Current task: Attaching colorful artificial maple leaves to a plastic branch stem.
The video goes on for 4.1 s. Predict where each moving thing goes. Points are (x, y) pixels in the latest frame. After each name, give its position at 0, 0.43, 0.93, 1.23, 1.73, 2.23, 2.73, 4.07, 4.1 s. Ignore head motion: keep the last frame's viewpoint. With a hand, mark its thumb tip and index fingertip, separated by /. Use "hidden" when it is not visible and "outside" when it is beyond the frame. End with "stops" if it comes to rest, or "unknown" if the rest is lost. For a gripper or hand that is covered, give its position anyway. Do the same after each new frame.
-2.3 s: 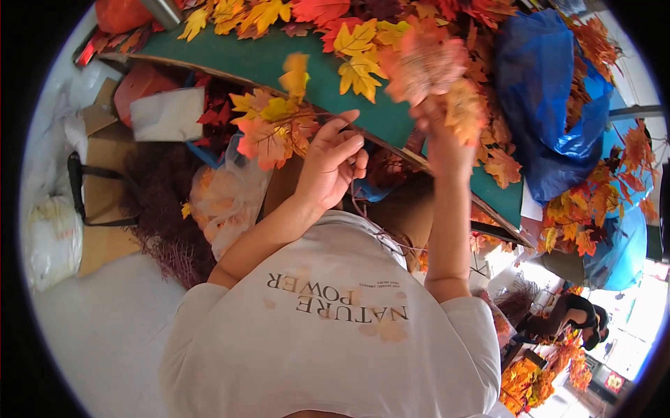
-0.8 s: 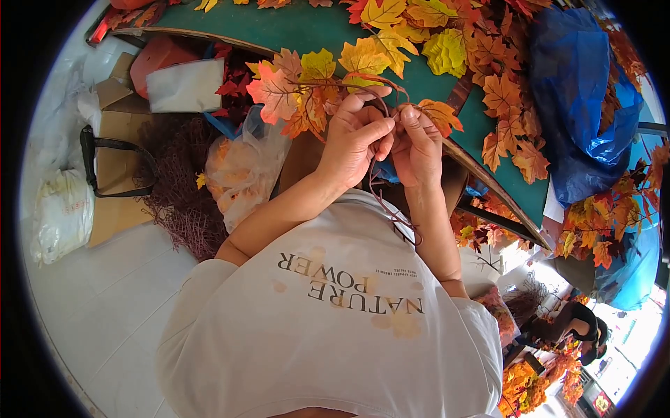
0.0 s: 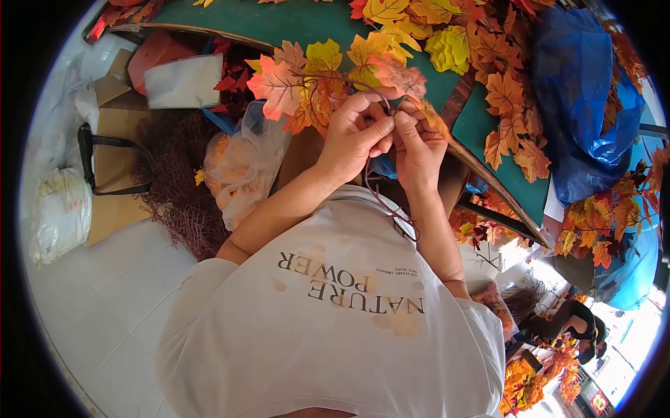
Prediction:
brown plastic branch with maple leaves: (335, 86) (296, 86) (305, 111) (301, 111) (293, 108) (296, 102) (293, 103) (330, 95) (330, 95)
pink and yellow-orange leaf sprig: (403, 89) (354, 49) (276, 112) (279, 126) (275, 123) (283, 117) (281, 113) (328, 92) (328, 92)
purple and red leaf sprig: hidden outside outside outside outside outside outside (416, 89) (416, 89)
left hand: (392, 120)/(393, 99) (346, 83)/(345, 72) (328, 117)/(330, 104) (327, 120)/(329, 110) (322, 122)/(327, 116) (325, 119)/(331, 114) (323, 127)/(330, 113) (391, 127)/(389, 104) (391, 127)/(389, 104)
right hand: (402, 116)/(404, 101) (371, 137)/(360, 129) (349, 149)/(352, 119) (422, 22)/(419, 15) outside outside outside (407, 117)/(407, 100) (407, 117)/(407, 100)

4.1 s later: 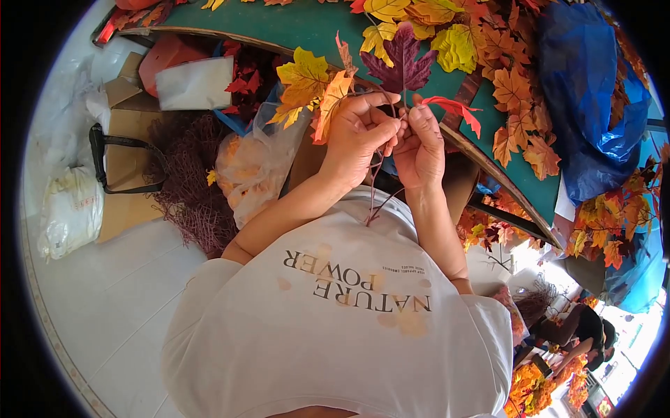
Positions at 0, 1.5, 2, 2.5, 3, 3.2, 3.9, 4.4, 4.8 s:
brown plastic branch with maple leaves: (337, 92) (312, 95) (311, 126) (287, 125) (319, 128) (317, 129) (326, 107) (330, 103) (331, 102)
pink and yellow-orange leaf sprig: (335, 89) (295, 101) (273, 141) (253, 128) (287, 110) (284, 126) (308, 82) (315, 80) (319, 79)
purple and red leaf sprig: (419, 82) (364, 59) (343, 91) (305, 101) (364, 102) (360, 108) (353, 88) stops
pale orange leaf sprig: (541, 144) (541, 144) (541, 144) (541, 144) (540, 135) (542, 137) (475, 109) (424, 104) (424, 105)
left hand: (398, 123)/(396, 100) (364, 96)/(357, 86) (361, 151)/(372, 144) (311, 113)/(316, 106) (354, 132)/(364, 108) (352, 134)/(360, 113) (401, 136)/(396, 98) (404, 135)/(398, 96) (406, 135)/(400, 98)
right hand: (414, 113)/(415, 97) (382, 131)/(381, 119) (382, 148)/(370, 151) (470, 117)/(469, 111) (554, 140)/(557, 137) (566, 143)/(568, 137) (476, 121)/(475, 114) (422, 127)/(420, 126) (427, 128)/(422, 126)

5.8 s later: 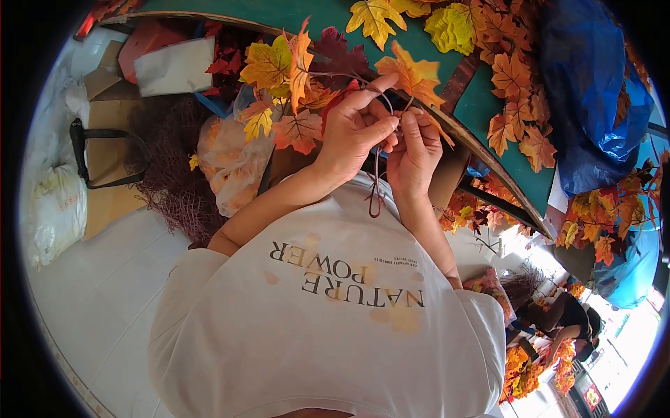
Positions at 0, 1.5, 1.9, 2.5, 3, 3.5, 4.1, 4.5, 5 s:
brown plastic branch with maple leaves: (314, 86) (287, 91) (280, 98) (286, 101) (290, 100) (294, 100) (289, 101) (289, 102) (276, 91)
pink and yellow-orange leaf sprig: (299, 65) (244, 97) (242, 81) (259, 76) (259, 81) (263, 84) (259, 86) (258, 85) (244, 84)
purple and red leaf sprig: (337, 75) (310, 79) (312, 73) (324, 89) (325, 90) (333, 95) (327, 93) (326, 93) (315, 81)
pale orange leaf sprig: (419, 92) (294, 46) (277, 84) (299, 86) (297, 85) (303, 89) (302, 88) (302, 86) (275, 84)
red-orange leaf sprig: hidden hidden hidden hidden hidden hidden outside outside (480, 3)
left hand: (395, 120)/(394, 83) (330, 80)/(350, 67) (329, 105)/(340, 98) (343, 133)/(348, 128) (338, 130)/(344, 121) (345, 139)/(351, 131) (341, 139)/(345, 131) (341, 139)/(345, 133) (331, 121)/(336, 113)
right hand: (414, 115)/(408, 112) (380, 114)/(363, 107) (356, 137)/(351, 110) (456, 25)/(459, 21) (515, 43)/(516, 40) (524, 56)/(524, 56) (460, 8)/outside outside (496, 11)/(494, 1)

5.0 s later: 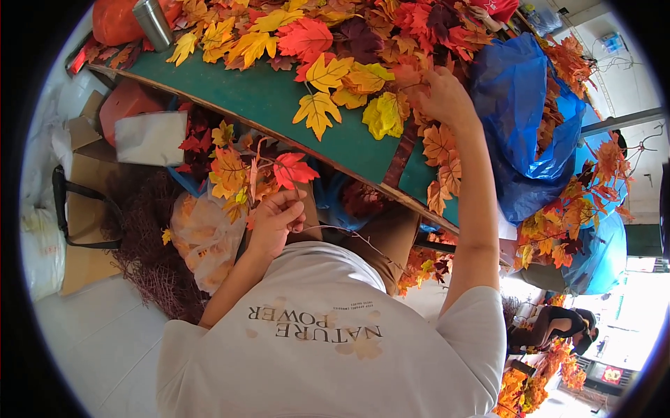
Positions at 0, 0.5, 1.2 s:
brown plastic branch with maple leaves: (254, 178) (253, 185) (272, 185)
pink and yellow-orange leaf sprig: (227, 170) (229, 186) (248, 198)
purple and red leaf sprig: (286, 169) (288, 168) (269, 165)
pale orange leaf sprig: (254, 172) (252, 175) (269, 180)
red-orange leaf sprig: (417, 82) (481, 88) (333, 166)
left hand: (301, 204)/(304, 196) (307, 200)/(307, 184) (330, 200)/(319, 166)
right hand: (430, 87)/(428, 77) (484, 98)/(483, 92) (347, 183)/(343, 174)

